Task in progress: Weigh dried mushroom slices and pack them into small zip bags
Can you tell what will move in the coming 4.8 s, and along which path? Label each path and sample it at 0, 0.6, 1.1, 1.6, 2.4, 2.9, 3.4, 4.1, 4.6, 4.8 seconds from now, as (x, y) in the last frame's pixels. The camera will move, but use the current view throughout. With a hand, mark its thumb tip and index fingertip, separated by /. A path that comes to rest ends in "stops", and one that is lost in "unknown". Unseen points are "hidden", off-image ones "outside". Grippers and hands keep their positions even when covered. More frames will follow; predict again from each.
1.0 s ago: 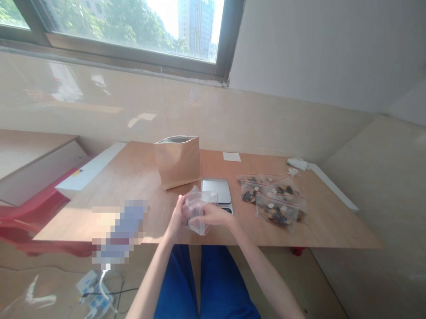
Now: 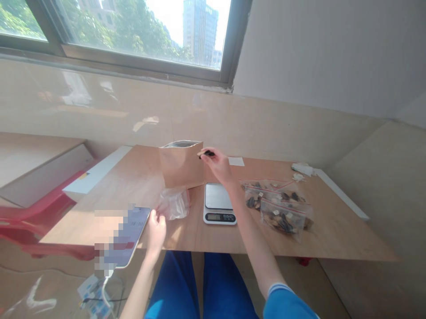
clear zip bag with red seal: (175, 204) (166, 207) (167, 209) (172, 210) (189, 210) (188, 211) (189, 215) stops
clear zip bag with red seal: (284, 219) (284, 219) (284, 219) (284, 219) (284, 219) (284, 219) (284, 219) (281, 215) (210, 219) (211, 223)
handful of dried mushroom slices: (207, 154) (190, 142) hidden hidden hidden hidden hidden hidden hidden hidden
left hand: (161, 214)/(161, 203) (182, 208)/(186, 201) (192, 205)/(192, 201) (179, 202)/(177, 191) (190, 207)/(189, 198) (182, 193)/(181, 195) (179, 190)/(174, 190) (198, 206)/(202, 201) (211, 220)/(214, 224) (207, 218)/(210, 227)
right hand: (201, 155)/(201, 152) (184, 142)/(185, 145) (194, 175)/(191, 179) (198, 151)/(193, 153) (195, 143)/(189, 149) (198, 182)/(196, 181) (211, 190)/(208, 189) (273, 208)/(273, 211) (213, 219)/(203, 216) (210, 221)/(204, 218)

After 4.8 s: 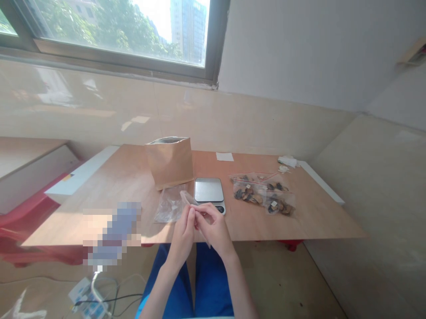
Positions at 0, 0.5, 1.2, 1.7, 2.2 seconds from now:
clear zip bag with red seal: (194, 211) (200, 217) (196, 217) (188, 208) (181, 207)
left hand: (194, 209)/(197, 217) (185, 212)/(178, 222) (181, 206)/(194, 199) (176, 204)/(187, 199) (174, 203)/(184, 203)
right hand: (196, 211)/(191, 209) (215, 210)/(219, 218) (205, 206)/(195, 205) (181, 210)/(179, 200) (178, 205)/(175, 208)

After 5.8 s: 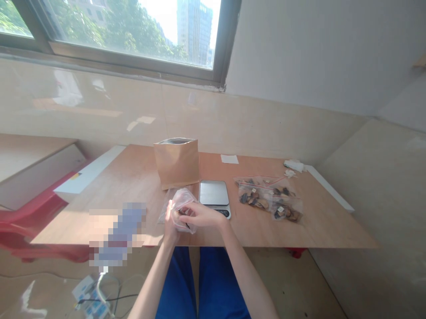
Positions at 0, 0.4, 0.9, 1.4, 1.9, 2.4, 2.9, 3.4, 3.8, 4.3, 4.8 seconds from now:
clear zip bag with red seal: (182, 211) (190, 204) (182, 203) (184, 201) (179, 203) stops
clear zip bag with red seal: (254, 198) (254, 198) (254, 198) (254, 198) (254, 198) (254, 198) (254, 198) (254, 198) (254, 198) (253, 197) (244, 199)
handful of dried mushroom slices: hidden hidden (191, 205) (199, 192) (207, 159) (179, 131) (177, 141) hidden hidden hidden hidden
left hand: (173, 202)/(177, 198) (177, 198)/(185, 196) (170, 196)/(178, 192) (174, 194)/(178, 193) (175, 195)/(169, 188) (167, 203)/(164, 192) (118, 218)/(118, 212) (138, 224)/(114, 219) (136, 224)/(109, 219) (173, 227)/(173, 219) (193, 212)/(198, 204)
right hand: (181, 218)/(174, 218) (180, 216)/(174, 204) (179, 205)/(181, 194) (191, 193)/(190, 188) (202, 157)/(202, 157) (177, 133)/(173, 133) (173, 139)/(172, 144) (180, 144)/(175, 139) (227, 177)/(223, 173) (253, 190)/(254, 189) (246, 194)/(246, 197)

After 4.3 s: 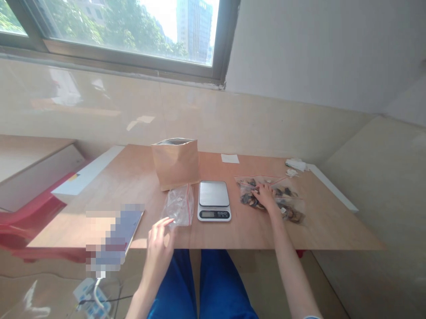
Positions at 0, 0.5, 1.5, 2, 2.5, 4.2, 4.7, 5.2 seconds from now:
clear zip bag with red seal: (255, 198) (245, 202) (206, 211) (199, 221) (196, 213) hidden hidden (179, 204)
handful of dried mushroom slices: hidden hidden hidden hidden hidden (185, 202) (190, 184) (184, 124)
left hand: (172, 229)/(173, 221) (193, 214)/(198, 205) (199, 212)/(194, 225) (191, 213)/(197, 206) (183, 207)/(196, 200) unknown
right hand: (255, 190)/(256, 189) (247, 195)/(248, 199) (221, 206)/(222, 210) (219, 201)/(220, 208) (198, 209)/(192, 210) (189, 192)/(183, 201) (197, 176)/(192, 182) (186, 115)/(184, 124)

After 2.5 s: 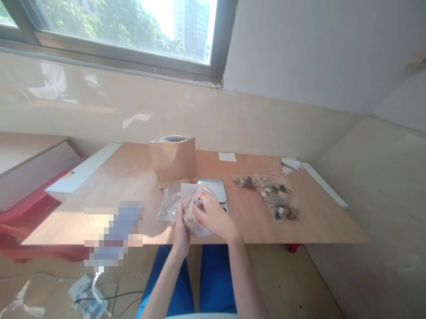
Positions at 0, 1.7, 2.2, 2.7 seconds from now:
clear zip bag with red seal: (194, 208) hidden hidden (176, 200)
handful of dried mushroom slices: hidden (182, 199) (188, 181) (182, 121)
right hand: (195, 204)/(189, 205) (186, 189)/(181, 197) (194, 173)/(189, 180) (184, 113)/(181, 122)

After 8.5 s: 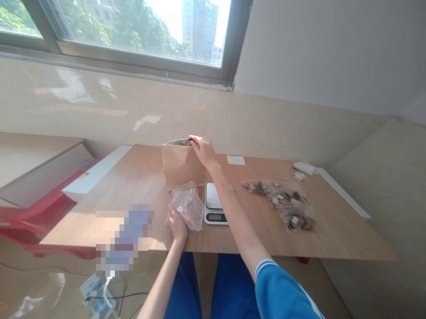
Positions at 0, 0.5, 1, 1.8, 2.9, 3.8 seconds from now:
clear zip bag with red seal: (187, 208) (189, 212) (198, 210) (186, 206) stops
clear zip bag with red seal: (256, 187) (256, 187) (256, 187) (255, 188) (214, 201) (207, 220)
left hand: (172, 206)/(182, 204) (174, 207)/(184, 204) (183, 201)/(191, 208) (185, 201)/(193, 193) (203, 207)/(212, 214) (210, 212)/(206, 223)
right hand: (192, 141)/(188, 138) (196, 189)/(198, 201) (214, 190)/(212, 193) (244, 193)/(247, 182) (211, 209)/(212, 210) (210, 214)/(209, 223)

